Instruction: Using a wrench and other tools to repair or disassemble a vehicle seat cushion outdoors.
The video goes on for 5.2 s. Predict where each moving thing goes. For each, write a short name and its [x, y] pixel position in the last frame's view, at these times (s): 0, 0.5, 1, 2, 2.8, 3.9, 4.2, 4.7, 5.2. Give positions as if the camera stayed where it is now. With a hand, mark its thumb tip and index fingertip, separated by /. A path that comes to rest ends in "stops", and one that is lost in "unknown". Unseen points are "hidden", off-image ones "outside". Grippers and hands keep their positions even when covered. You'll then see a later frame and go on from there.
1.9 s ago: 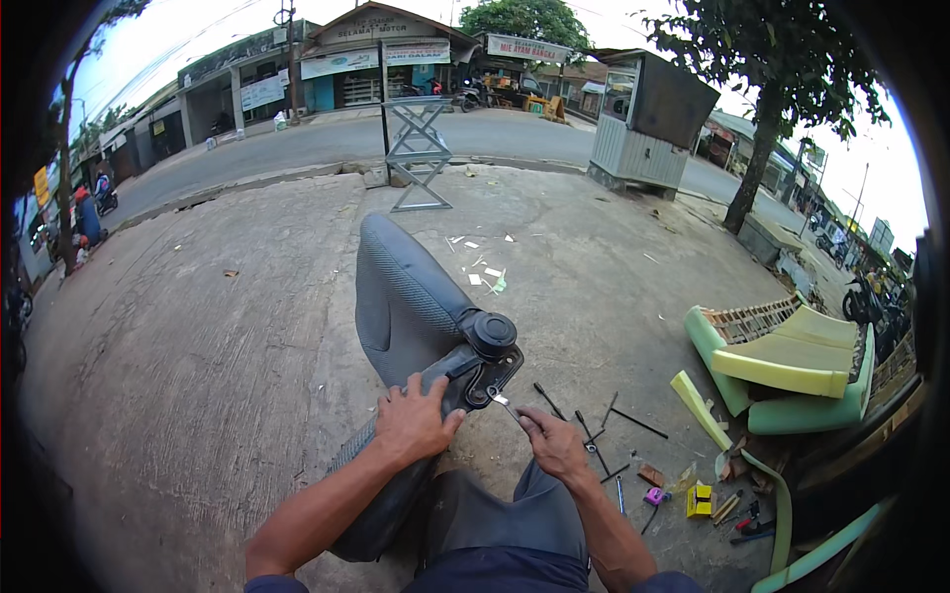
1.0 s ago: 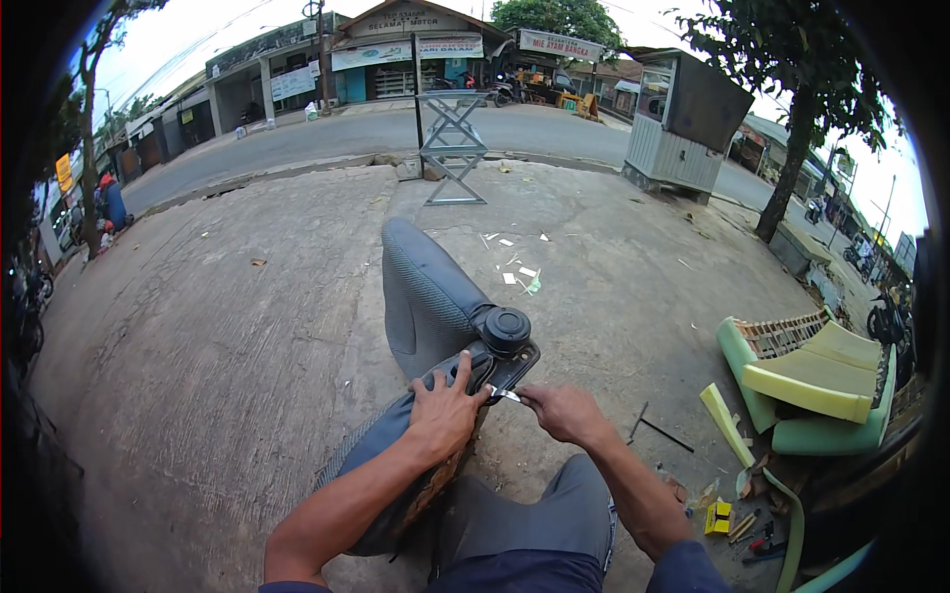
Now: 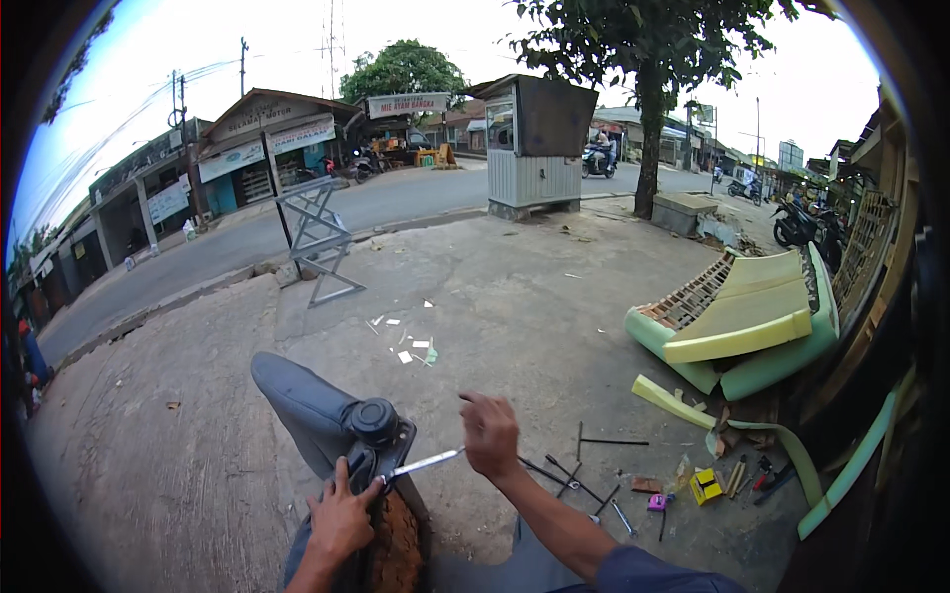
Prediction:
silver offset ring wrench: [425, 463] [428, 441] [416, 441] [396, 451] [418, 457] [449, 431] [432, 427] [437, 447] [428, 453]
left hand: [371, 522]/[386, 481] [380, 508]/[393, 468] [370, 513]/[382, 473] [371, 512]/[379, 473] [377, 508]/[383, 468] [413, 493]/[408, 463] [404, 489]/[404, 457] [398, 488]/[395, 449] [392, 495]/[393, 453]
right hand: [465, 403]/[467, 400] [462, 362]/[461, 365] [482, 362]/[472, 364] [380, 414]/[397, 415] [410, 439]/[436, 444] [453, 362]/[463, 389] [419, 380]/[436, 388] [431, 442]/[455, 442] [430, 433]/[451, 442]

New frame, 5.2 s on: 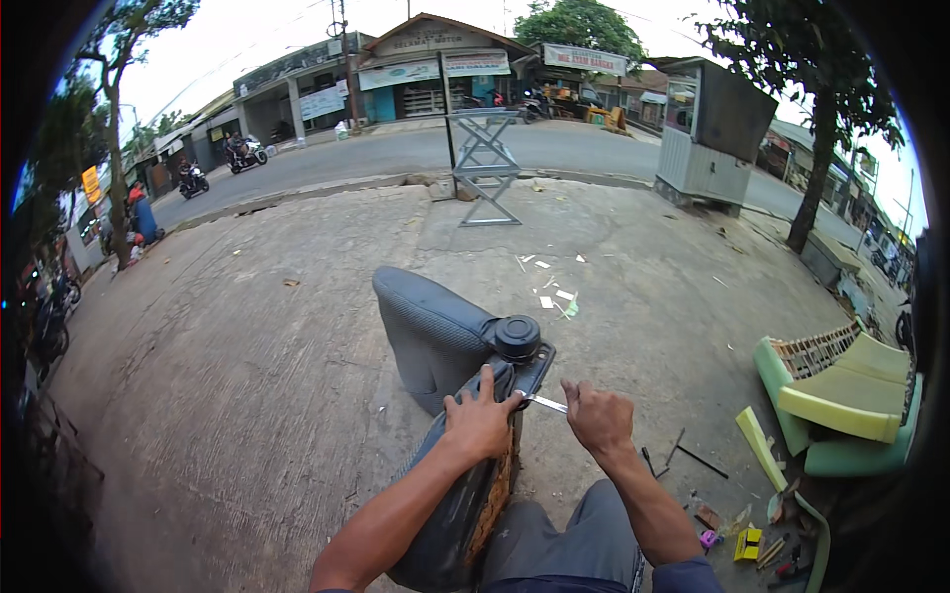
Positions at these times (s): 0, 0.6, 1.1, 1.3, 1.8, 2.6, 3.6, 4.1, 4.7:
gray car seat: [460, 378] [505, 380] [481, 382] [485, 387] [494, 387] [495, 386] [490, 390] [484, 383] [497, 386]
silver offset ring wrench: [555, 406] [596, 386] [582, 413] [581, 419] [573, 427] [590, 388] [570, 416] [563, 423] [586, 424]
left hand: [501, 436]/[519, 394] [540, 439]/[557, 408] [519, 437]/[534, 390] [530, 436]/[544, 402] [535, 441]/[547, 403] [534, 445]/[548, 396] [541, 427]/[553, 397] [541, 432]/[547, 406] [545, 471]/[527, 470]
right hand: [567, 387]/[581, 402] [593, 346]/[607, 362] [586, 395]/[604, 412] [582, 417]/[597, 430] [571, 431]/[589, 443] [593, 394]/[615, 382] [566, 417]/[583, 438] [558, 434]/[575, 440] [596, 438]/[604, 433]

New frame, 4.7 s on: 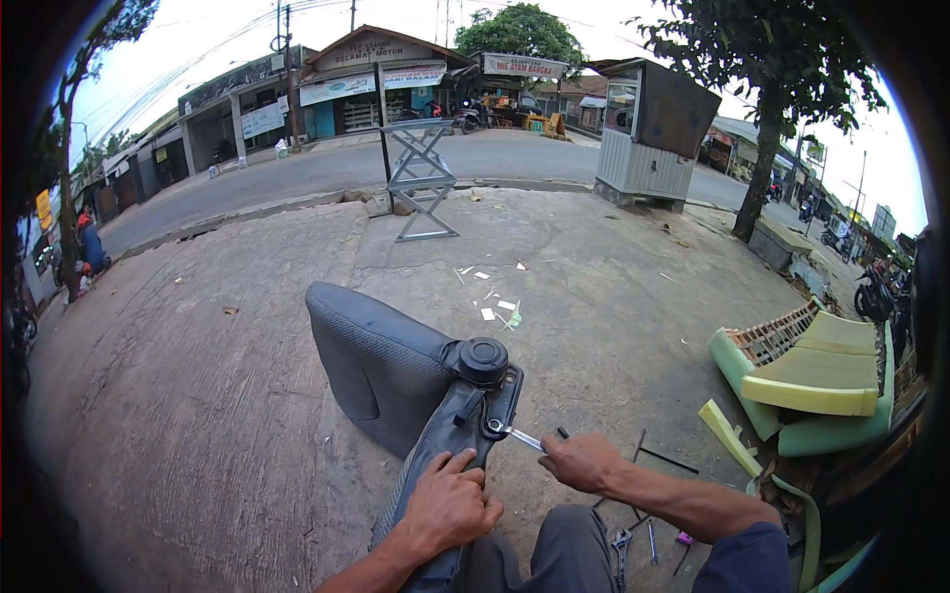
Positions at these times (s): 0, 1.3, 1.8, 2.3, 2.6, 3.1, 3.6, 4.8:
silver offset ring wrench: [534, 443] [530, 430] [542, 426] [534, 406] [537, 360] [531, 428] [531, 423] [516, 391]
left hand: [494, 501]/[476, 500] [504, 487]/[489, 479] [517, 514]/[487, 522] [520, 527]/[487, 541] [514, 513]/[480, 528] [516, 499]/[481, 508] [517, 538]/[480, 543] [510, 518]/[480, 534]
right hand: [547, 457]/[555, 451] [528, 440]/[546, 441] [540, 433]/[572, 435] [539, 410]/[563, 392] [545, 381]/[563, 373] [534, 436]/[545, 434] [534, 429]/[570, 439] [523, 384]/[557, 382]

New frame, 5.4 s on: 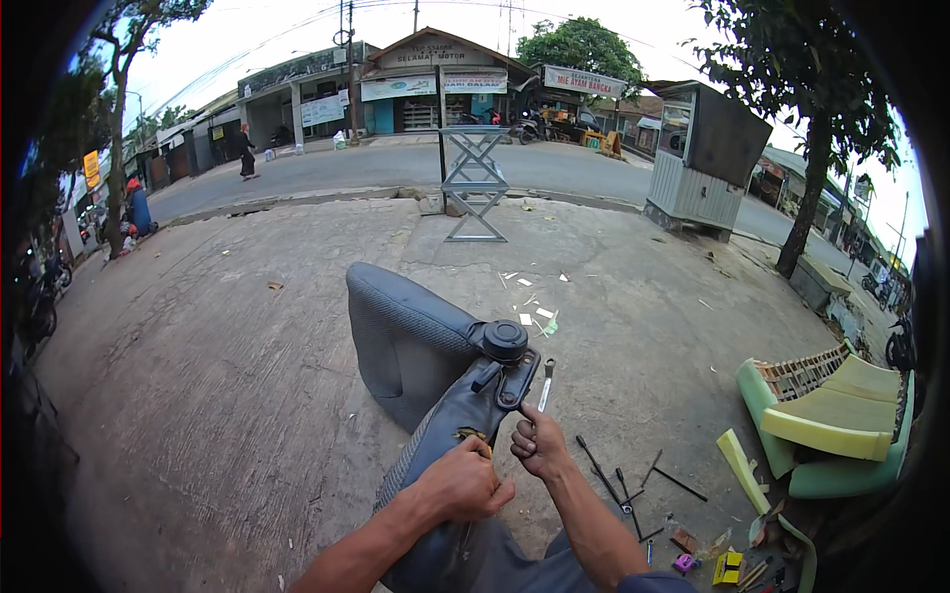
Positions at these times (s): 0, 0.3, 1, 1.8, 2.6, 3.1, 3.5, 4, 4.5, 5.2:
silver offset ring wrench: [543, 399] [541, 400] [547, 408] [552, 417] [550, 428] [569, 406] [564, 390] [544, 416] stops
left hand: [514, 485]/[477, 495] [516, 480]/[481, 490] [526, 479]/[492, 487] [509, 559]/[473, 557] [498, 572]/[473, 570] [494, 577]/[469, 576] [506, 567]/[476, 571] [521, 555]/[479, 560] [522, 551]/[486, 552] [524, 552]/[487, 554]
right hand: [525, 403]/[521, 412] [525, 396]/[528, 414] [543, 414]/[542, 416] [549, 428]/[569, 429] [562, 451]/[572, 444] [585, 402]/[593, 400] [577, 384]/[579, 378] [556, 439]/[559, 419] [547, 442]/[555, 412] [556, 434]/[567, 417]

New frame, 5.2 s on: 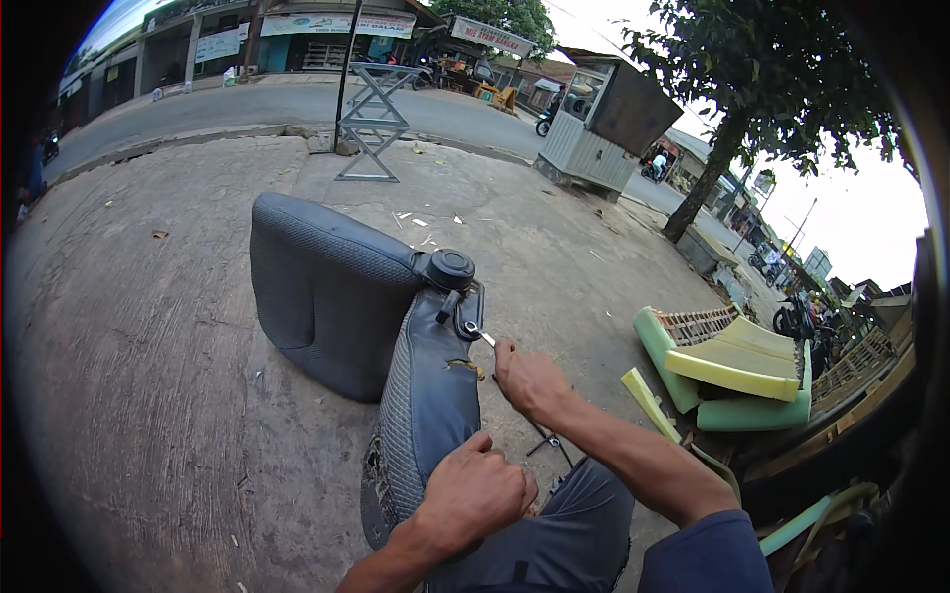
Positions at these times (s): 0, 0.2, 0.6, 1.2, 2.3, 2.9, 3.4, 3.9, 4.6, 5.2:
gray car seat: [398, 338] [400, 338] [404, 328] [412, 323] [397, 342] [390, 351] [395, 351] [388, 355] [395, 346] [403, 332]
silver offset ring wrench: [496, 345] [504, 344] [513, 342] [513, 320] [498, 347] [489, 344] [493, 348] [501, 344] [520, 345] [508, 329]
left hand: [534, 486]/[492, 499] [532, 494]/[491, 501] [531, 503]/[501, 512] [532, 501]/[505, 510] [529, 486]/[488, 501] [531, 483]/[492, 500] [535, 484]/[497, 499] [545, 488]/[503, 501] [545, 505]/[517, 511] [537, 510]/[525, 497]
right hand: [513, 367]/[520, 351] [520, 365]/[526, 352] [536, 356]/[533, 343] [531, 317]/[529, 310] [511, 373]/[514, 345] [508, 374]/[511, 342] [499, 377]/[510, 346] [515, 369]/[521, 354] [545, 362]/[537, 347] [519, 321]/[519, 317]

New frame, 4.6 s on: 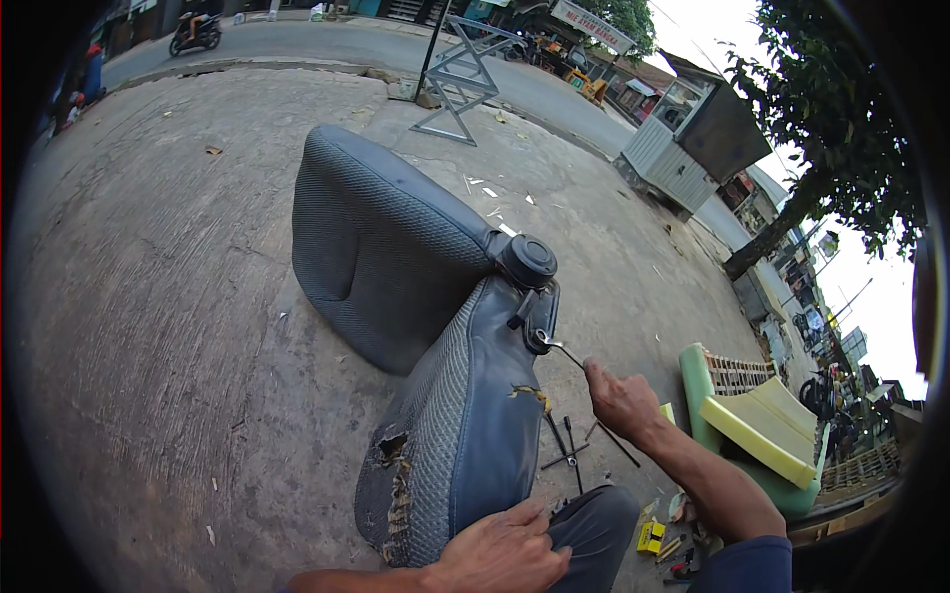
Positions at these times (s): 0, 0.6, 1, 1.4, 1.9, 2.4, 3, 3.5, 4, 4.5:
gray car seat: [442, 338] [454, 320] [466, 310] [441, 334] [426, 339] [519, 303] [588, 304] [593, 348] stops
silver offset ring wrench: [577, 362] [567, 339] [522, 314] [469, 363] [471, 500] [502, 419] [502, 462] [563, 462] [551, 460] [548, 459]
left hand: [562, 564]/[529, 560] [552, 568]/[544, 550] [516, 542]/[488, 547] [420, 511]/[389, 487] [389, 472]/[305, 426] [481, 328]/[480, 243] [561, 302]/[586, 255] [630, 388]/[646, 363] [635, 369]/[648, 343] [639, 393]/[652, 368]
right hand: [598, 388]/[595, 370] [582, 334]/[583, 329] [542, 313]/[542, 309] [482, 372]/[480, 368] [476, 512]/[472, 513] [501, 435]/[497, 434] [501, 478]/[499, 474] [556, 476]/[560, 467] [549, 477]/[550, 467] [543, 478]/[549, 466]

